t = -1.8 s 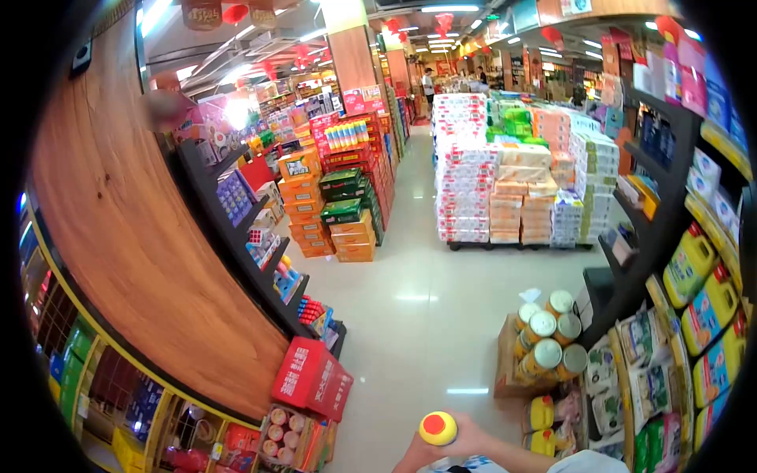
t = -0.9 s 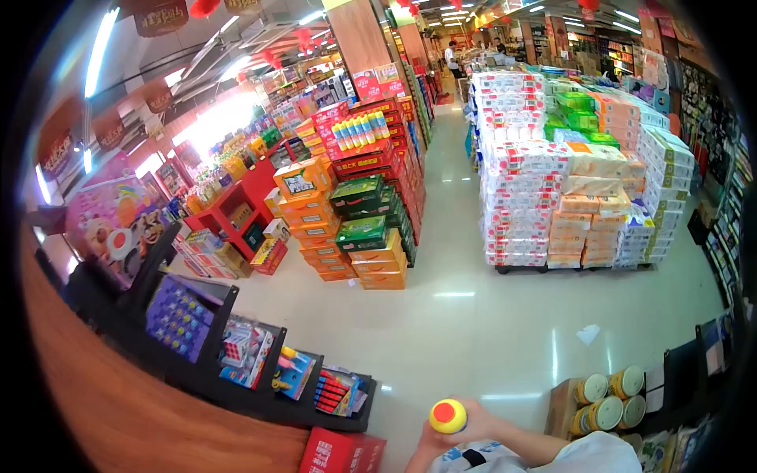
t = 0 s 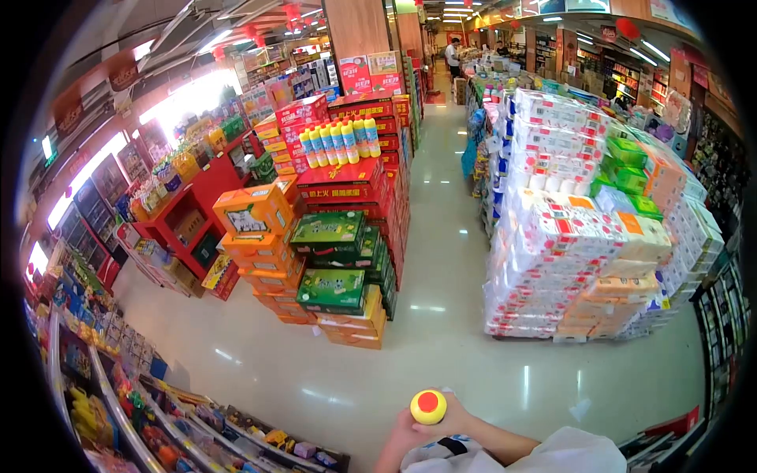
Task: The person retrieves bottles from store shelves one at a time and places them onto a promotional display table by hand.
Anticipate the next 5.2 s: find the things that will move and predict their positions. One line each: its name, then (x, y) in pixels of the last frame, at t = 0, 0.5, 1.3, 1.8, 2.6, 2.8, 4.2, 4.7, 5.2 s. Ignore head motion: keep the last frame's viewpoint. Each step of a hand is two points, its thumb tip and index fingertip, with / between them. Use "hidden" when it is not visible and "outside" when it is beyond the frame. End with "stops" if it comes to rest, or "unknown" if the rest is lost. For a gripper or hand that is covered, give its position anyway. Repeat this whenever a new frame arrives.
yellow detergent bottle with red cap and blue label: (428, 409) (457, 210) (380, 113) (372, 108) (362, 116) (360, 116) (365, 131) hidden hidden
left hand: (440, 423)/(432, 408) (457, 302)/(450, 286) (393, 184)/(388, 174) (373, 162)/(368, 157) (364, 164)/(358, 160) (364, 163)/(358, 160) (369, 315)/(367, 319) (423, 374)/(421, 376) (396, 450)/(396, 451)
right hand: (413, 429)/(415, 407) (442, 276)/(439, 263) (390, 172)/(388, 159) (371, 156)/(371, 145) (364, 158)/(369, 155) (363, 156)/(368, 154) (374, 291)/(371, 293) (411, 356)/(409, 361) outside

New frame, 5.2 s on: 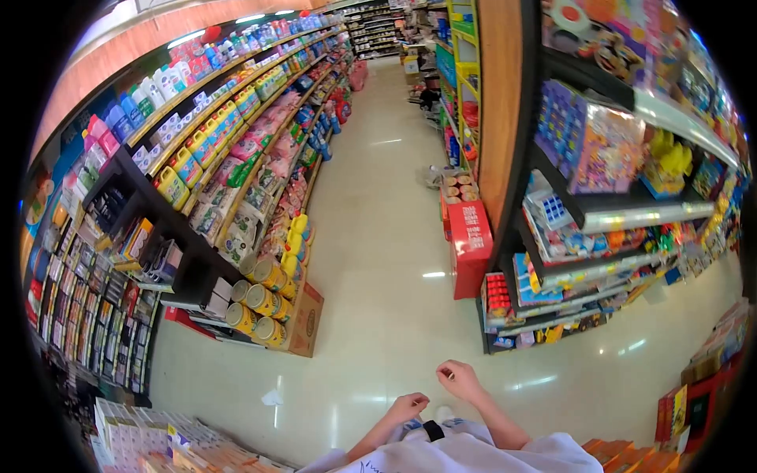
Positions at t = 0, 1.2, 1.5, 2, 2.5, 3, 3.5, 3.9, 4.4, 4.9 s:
left hand: (427, 402)/(427, 400) (328, 195)/(331, 196) (324, 170)/(326, 172) (317, 139)/(319, 140) (325, 112)/(326, 113) (326, 98)/(327, 99) (322, 92)/(322, 93) (321, 86)/(321, 87) (305, 68)/(305, 67) (288, 69)/(287, 70)
right hand: (439, 374)/(439, 372) (345, 174)/(346, 174) (339, 148)/(340, 150) (325, 122)/(326, 124) (337, 101)/(338, 102) (331, 93)/(332, 95) (323, 89)/(323, 91) (326, 81)/(326, 82) (320, 72)/(320, 72) (293, 66)/(291, 66)

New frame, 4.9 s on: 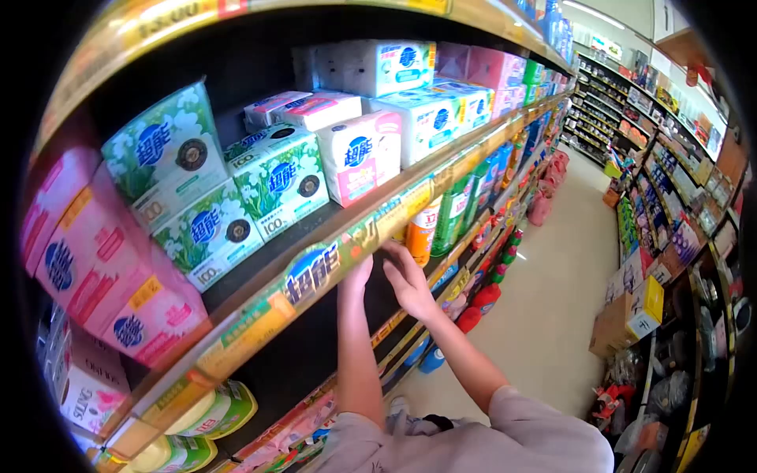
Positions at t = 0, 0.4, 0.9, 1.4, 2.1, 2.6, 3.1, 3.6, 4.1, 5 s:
yellow detergent bottle with red cap and blue label: (361, 230) (364, 239) (368, 251) (493, 327) outside hidden hidden hidden hidden hidden
left hand: (364, 235)/(360, 228) (356, 235)/(349, 225) (371, 262)/(358, 244) (458, 351)/(445, 323) outside unknown
right hand: (384, 266)/(382, 244) (372, 258)/(377, 228) (372, 269)/(383, 243) (456, 367)/(459, 321) outside unknown

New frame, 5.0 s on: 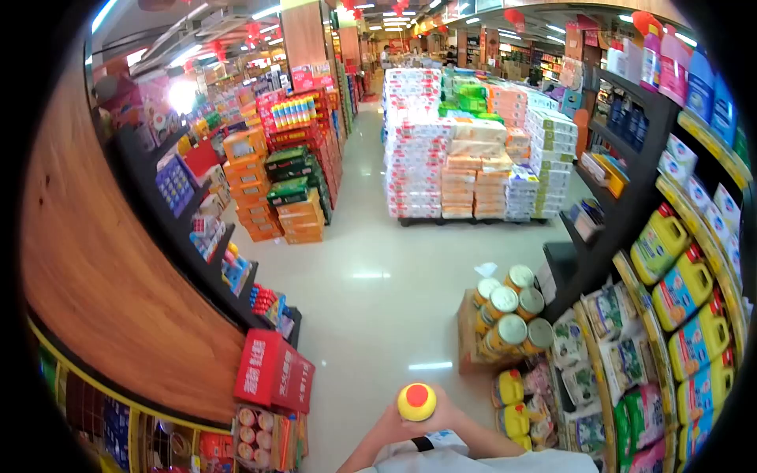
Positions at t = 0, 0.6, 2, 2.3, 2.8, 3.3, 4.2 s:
yellow detergent bottle with red cap and blue label: (416, 403) (370, 266) (317, 159) (316, 137) (327, 127) (327, 111) (313, 110)
left hand: (429, 427)/(423, 393) (381, 299)/(383, 283) (326, 171)/(324, 167) (321, 145)/(320, 144) (331, 132)/(331, 132) (325, 117)/(321, 114) (311, 118)/(309, 118)
right hand: (401, 426)/(402, 400) (352, 259)/(355, 249) (311, 151)/(311, 150) (310, 133)/(311, 133) (324, 125)/(326, 121) (323, 111)/(325, 107) (309, 111)/(312, 108)

